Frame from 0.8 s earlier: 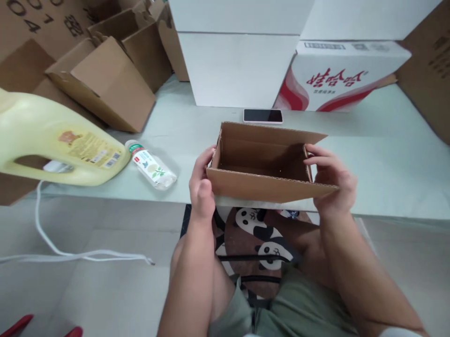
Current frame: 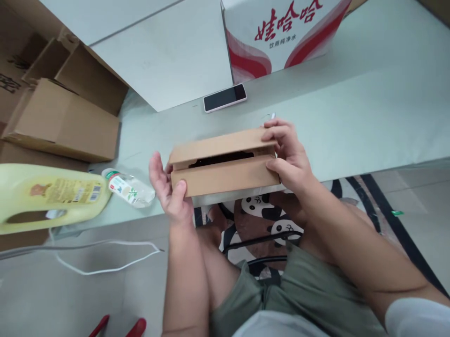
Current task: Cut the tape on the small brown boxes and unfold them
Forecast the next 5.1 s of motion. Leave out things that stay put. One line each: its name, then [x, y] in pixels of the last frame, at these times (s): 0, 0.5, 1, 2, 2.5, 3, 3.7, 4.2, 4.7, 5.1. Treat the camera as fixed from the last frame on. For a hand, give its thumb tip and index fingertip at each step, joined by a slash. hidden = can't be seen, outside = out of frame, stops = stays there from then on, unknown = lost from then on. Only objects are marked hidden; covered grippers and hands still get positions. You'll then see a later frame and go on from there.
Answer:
small brown cardboard box: [224, 163] [207, 150] [214, 132] [218, 152] [221, 150] [221, 148] [229, 147] [227, 147] [210, 144] [222, 144]
white utility knife: [272, 117] [272, 117] [272, 117] [269, 136] [266, 152] [257, 197] [265, 206] [272, 214] [279, 135] [271, 127]
left hand: [183, 181]/[157, 157] [150, 177]/[152, 166] [184, 162]/[204, 159] [201, 196]/[204, 167] [231, 199]/[212, 165] [240, 192]/[216, 165] [242, 192]/[220, 163] [239, 191]/[218, 162] [196, 184]/[183, 165] [180, 174]/[176, 164]

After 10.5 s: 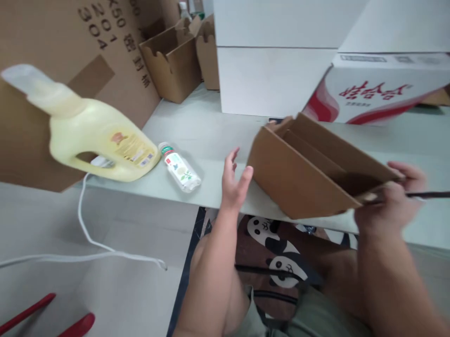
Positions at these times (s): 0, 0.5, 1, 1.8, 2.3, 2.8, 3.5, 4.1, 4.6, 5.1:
small brown cardboard box: [316, 168] [309, 157] [351, 197] [352, 216] [336, 200] [345, 170] [393, 207] [389, 210] [418, 225] [400, 223]
white utility knife: [404, 196] [431, 202] outside outside outside outside outside outside outside outside
left hand: [248, 166]/[239, 150] [242, 155]/[236, 142] [287, 193]/[279, 168] [309, 211]/[282, 183] [274, 192]/[272, 181] [285, 195]/[284, 186] [372, 216]/[353, 193] [392, 227]/[380, 199] [437, 264]/[422, 225] [370, 227]/[351, 196]
right hand: [380, 181]/[381, 162] [367, 191]/[366, 174] [419, 189]/[389, 185] [401, 202]/[383, 196] [417, 191]/[386, 186] outside/[385, 186] [420, 229]/[403, 231] outside outside outside

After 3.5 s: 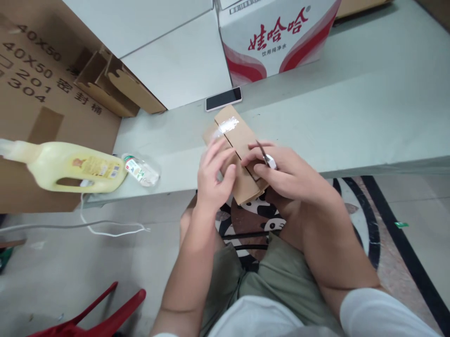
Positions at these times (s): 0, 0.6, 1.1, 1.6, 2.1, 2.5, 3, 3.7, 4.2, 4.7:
small brown cardboard box: [236, 154] [250, 157] [266, 162] [266, 164] [261, 164] [260, 163] [260, 163] [254, 160] [221, 167] [222, 155]
white utility knife: [266, 157] [314, 131] [331, 137] [286, 148] [271, 150] [270, 151] [277, 149] [359, 120] [267, 135] [279, 137]
left hand: [235, 166]/[233, 151] [259, 169]/[256, 149] [290, 188]/[281, 160] [245, 175]/[242, 153] [246, 180]/[240, 158] [246, 180]/[239, 158] [246, 179]/[240, 155] [231, 177]/[221, 154] [159, 189]/[179, 167] [208, 190]/[186, 169]
right hand: [256, 166]/[246, 171] [321, 125]/[325, 117] [319, 126]/[291, 118] [269, 149]/[268, 144] [257, 151]/[255, 148] [258, 151]/[252, 149] [264, 145]/[259, 151] [370, 105]/[345, 99] [256, 145]/[250, 130] [269, 155]/[273, 129]

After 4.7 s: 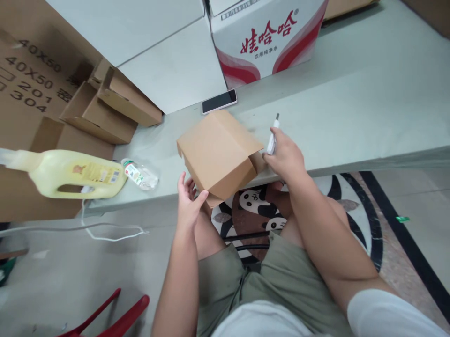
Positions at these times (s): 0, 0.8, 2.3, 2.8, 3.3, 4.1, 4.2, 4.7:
small brown cardboard box: [218, 156] [213, 156] [198, 174] [225, 202] [234, 178] [244, 128] [311, 100] outside
left hand: [205, 191]/[184, 171] [192, 185]/[175, 172] unknown
right hand: [264, 154]/[267, 129] [243, 165]/[238, 145] [252, 141]/[252, 148] [250, 164]/[243, 147] [252, 135]/[257, 141] [275, 159]/[291, 164] [323, 153]/[346, 156] [366, 57]/[375, 49]

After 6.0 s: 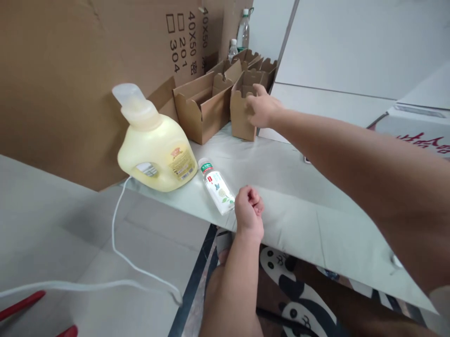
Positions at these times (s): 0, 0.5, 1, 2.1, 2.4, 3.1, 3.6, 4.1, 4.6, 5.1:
small brown cardboard box: [246, 105] [270, 152] [356, 219] [353, 216] [351, 212] [345, 210] [333, 189] [355, 193] [351, 215] [343, 215]
left hand: [252, 188]/[251, 200] [238, 191]/[240, 197] [320, 213]/[318, 193] [333, 208]/[341, 198] [328, 208]/[336, 195] [332, 212]/[335, 199] [301, 190]/[298, 182] [333, 209]/[319, 207] [358, 229]/[357, 199] [378, 243]/[391, 227]
right hand: [251, 124]/[246, 112] [321, 146]/[317, 154] outside/[411, 232] outside outside outside/[439, 229] [444, 256]/[392, 216] outside/[441, 231] [428, 262]/[406, 243] [416, 261]/[399, 243]

